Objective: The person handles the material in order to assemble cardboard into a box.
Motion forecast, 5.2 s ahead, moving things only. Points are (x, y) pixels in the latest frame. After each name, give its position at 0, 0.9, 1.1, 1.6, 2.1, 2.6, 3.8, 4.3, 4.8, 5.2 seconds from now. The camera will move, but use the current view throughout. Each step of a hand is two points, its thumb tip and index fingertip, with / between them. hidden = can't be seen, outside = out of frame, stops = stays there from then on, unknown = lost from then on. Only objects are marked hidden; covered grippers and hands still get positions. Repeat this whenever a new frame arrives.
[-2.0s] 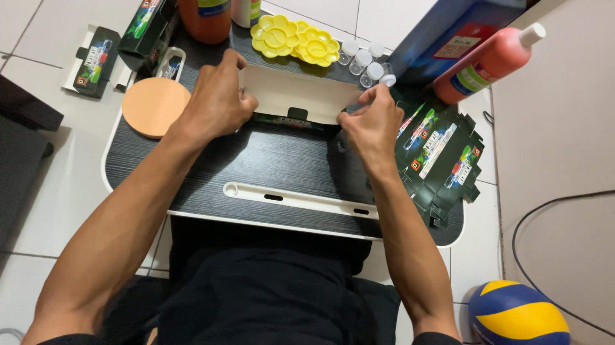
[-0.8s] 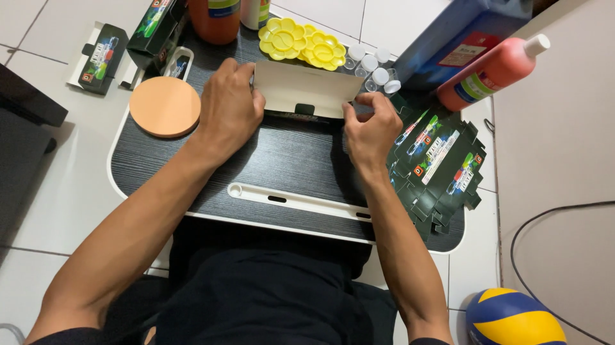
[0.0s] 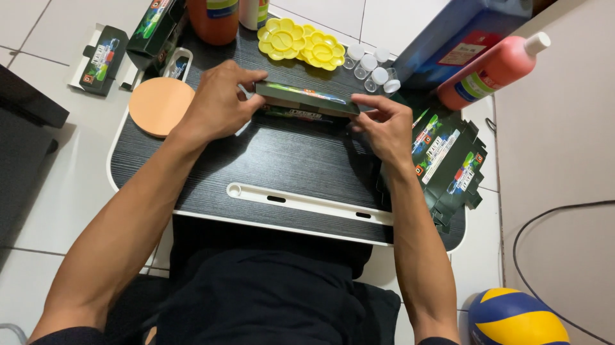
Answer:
dark green printed cardboard box: (306, 101) (305, 108) (305, 108) (305, 108) (306, 104) (23, 21) hidden hidden (111, 84) (111, 84)
flat die-cut box blank, green with white back: hidden hidden hidden hidden hidden hidden (437, 169) (435, 163) (432, 137) (299, 134)
left hand: (262, 97)/(267, 71) (277, 101)/(272, 80) (274, 107)/(276, 84) (271, 105)/(274, 84) (268, 113)/(272, 81) (18, 49)/outside (328, 143)/(329, 140) (323, 143)/(322, 142) (290, 88)/(309, 67) (270, 92)/(259, 84)
right hand: (353, 113)/(352, 96) (324, 119)/(354, 104) (325, 122)/(347, 102) (345, 116)/(346, 102) (363, 108)/(366, 89) (360, 110)/(360, 104) (404, 174)/(425, 150) (403, 175)/(403, 171) (561, 164)/(551, 162) (361, 130)/(367, 112)

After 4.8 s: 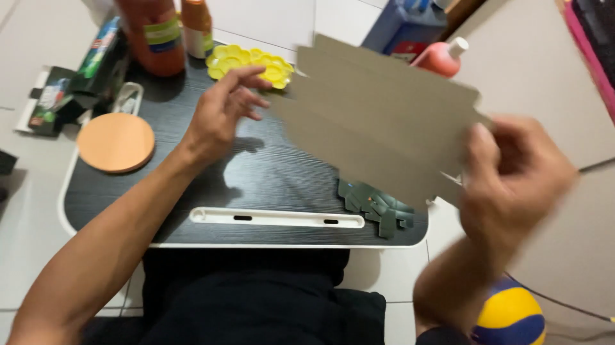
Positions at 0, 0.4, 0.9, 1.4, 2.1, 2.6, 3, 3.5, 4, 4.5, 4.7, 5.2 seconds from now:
flat die-cut box blank, green with white back: (380, 120) (265, 134) (289, 95) (271, 112) (256, 125) (257, 125) (259, 126) (258, 125) (259, 128) (256, 125) stops
left hand: (247, 90)/(264, 70) (231, 97)/(220, 92) (235, 95)/(239, 63) (278, 163)/(278, 148) (263, 169)/(254, 168) (256, 163)/(238, 148) (231, 162)/(210, 140) (233, 162)/(208, 135) (253, 174)/(246, 145) (257, 161)/(256, 152) (257, 154)/(255, 138) (266, 160)/(265, 160)
right hand: (481, 127)/(474, 127) (321, 124)/(325, 107) (334, 103)/(332, 102) (296, 140)/(304, 134) (279, 170)/(286, 168) (277, 164)/(295, 149) (288, 165)/(305, 146) (302, 165)/(309, 147) (293, 164)/(297, 159) (287, 160)/(288, 151) (286, 148)/(289, 135) (285, 149)/(280, 152)

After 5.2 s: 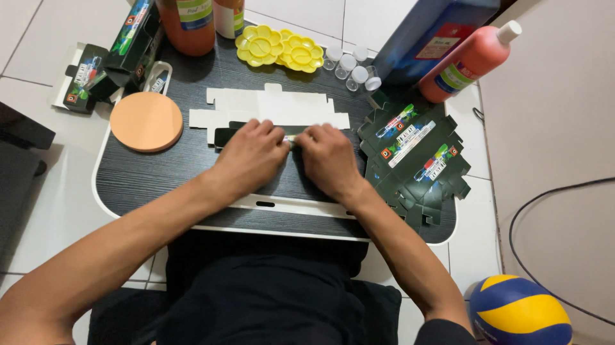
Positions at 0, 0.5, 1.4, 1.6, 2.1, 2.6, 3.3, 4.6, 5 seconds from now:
flat die-cut box blank, green with white back: (271, 118) (271, 115) (273, 117) (274, 117) (276, 116) (280, 120) (284, 119) (287, 114) (283, 114)
left hand: (282, 151)/(281, 150) (269, 157)/(263, 146) (301, 171)/(300, 142) (288, 163)/(286, 144) (270, 156)/(251, 150) (272, 157)/(266, 133) (261, 143)/(266, 117) (295, 135)/(293, 125) (294, 135)/(289, 125)
right hand: (302, 141)/(297, 143) (308, 154)/(306, 143) (302, 162)/(295, 143) (306, 156)/(302, 145) (315, 145)/(321, 148) (304, 153)/(315, 131) (312, 135)/(320, 99) (316, 123)/(317, 119) (302, 129)/(297, 129)

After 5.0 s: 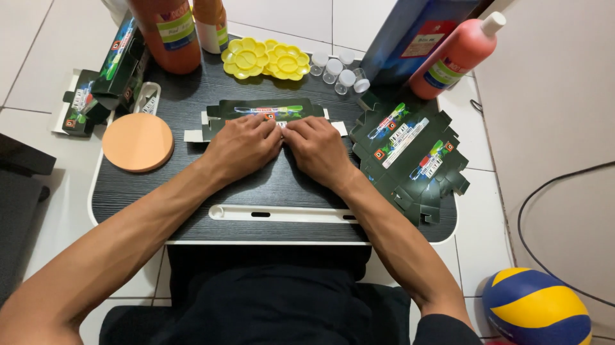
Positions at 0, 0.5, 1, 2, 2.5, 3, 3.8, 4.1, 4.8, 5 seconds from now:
flat die-cut box blank, green with white back: (267, 120) (269, 119) (269, 119) (266, 125) (261, 121) (329, 94) (272, 119) (276, 124) (276, 117) (272, 112)
left hand: (280, 140)/(275, 130) (263, 138)/(265, 135) (254, 128)/(249, 136) (268, 133)/(265, 140) (261, 120)/(265, 124) (288, 128)/(249, 82) (258, 137)/(261, 137) (257, 156)/(257, 141) (259, 135)/(255, 121) (266, 128)/(252, 121)
right hand: (285, 134)/(282, 134) (290, 130)/(292, 136) (292, 128)/(292, 135) (294, 125)/(291, 133) (294, 124)/(287, 130) (306, 122)/(310, 122) (294, 157)/(303, 137) (305, 149)/(302, 137) (294, 128)/(294, 117) (290, 128)/(288, 120)

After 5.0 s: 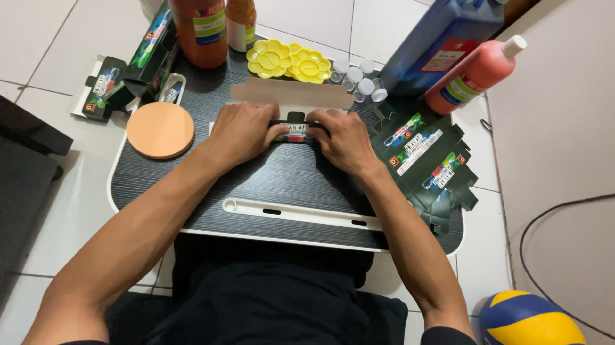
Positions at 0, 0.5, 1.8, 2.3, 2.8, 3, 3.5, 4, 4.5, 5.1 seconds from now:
flat die-cut box blank, green with white back: (292, 113) (288, 108) (288, 110) (288, 111) (288, 112) (289, 111) (291, 115) (290, 113) (287, 111) (306, 93)
left hand: (285, 128)/(271, 121) (292, 129)/(280, 131) (281, 151)/(289, 151) (279, 152)/(283, 152) (285, 165)/(266, 140) (287, 157)/(262, 148) (300, 149)/(300, 118) (302, 143)/(298, 133) (299, 141)/(294, 141) (279, 75)/(280, 82)
right hand: (308, 130)/(307, 122) (298, 133)/(304, 130) (320, 149)/(311, 136) (318, 151)/(327, 142) (317, 151)/(326, 144) (318, 149)/(327, 147) (314, 145)/(326, 125) (321, 138)/(327, 134) (321, 139)/(327, 139) (320, 126)/(336, 97)

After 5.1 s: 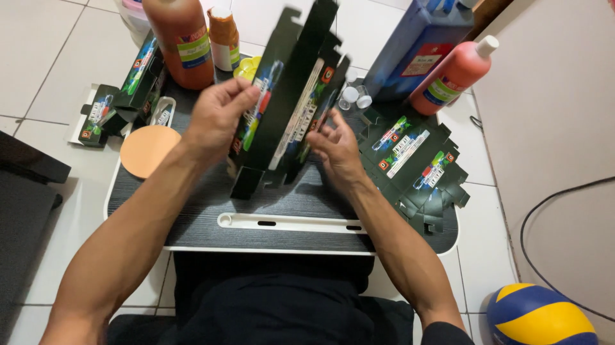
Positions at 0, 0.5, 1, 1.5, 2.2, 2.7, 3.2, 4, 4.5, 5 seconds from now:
flat die-cut box blank, green with white back: (286, 103) (289, 128) (289, 131) (298, 123) (302, 130) (299, 134) (303, 130) (307, 120) (309, 134) (309, 126)
left hand: (258, 88)/(260, 95) (272, 122)/(261, 117) (269, 122)/(267, 114) (277, 112)/(272, 102) (267, 123)/(266, 101) (279, 112)/(285, 77) (306, 149)/(278, 88) (294, 140)/(299, 93) (294, 153)/(303, 90) (320, 148)/(304, 88)
right hand: (303, 134)/(318, 105) (296, 137)/(318, 123) (305, 141)/(315, 130) (317, 137)/(325, 128) (297, 138)/(303, 129) (295, 143)/(302, 132) (312, 130)/(309, 131) (302, 127)/(310, 125) (314, 128)/(319, 121) (336, 124)/(308, 93)

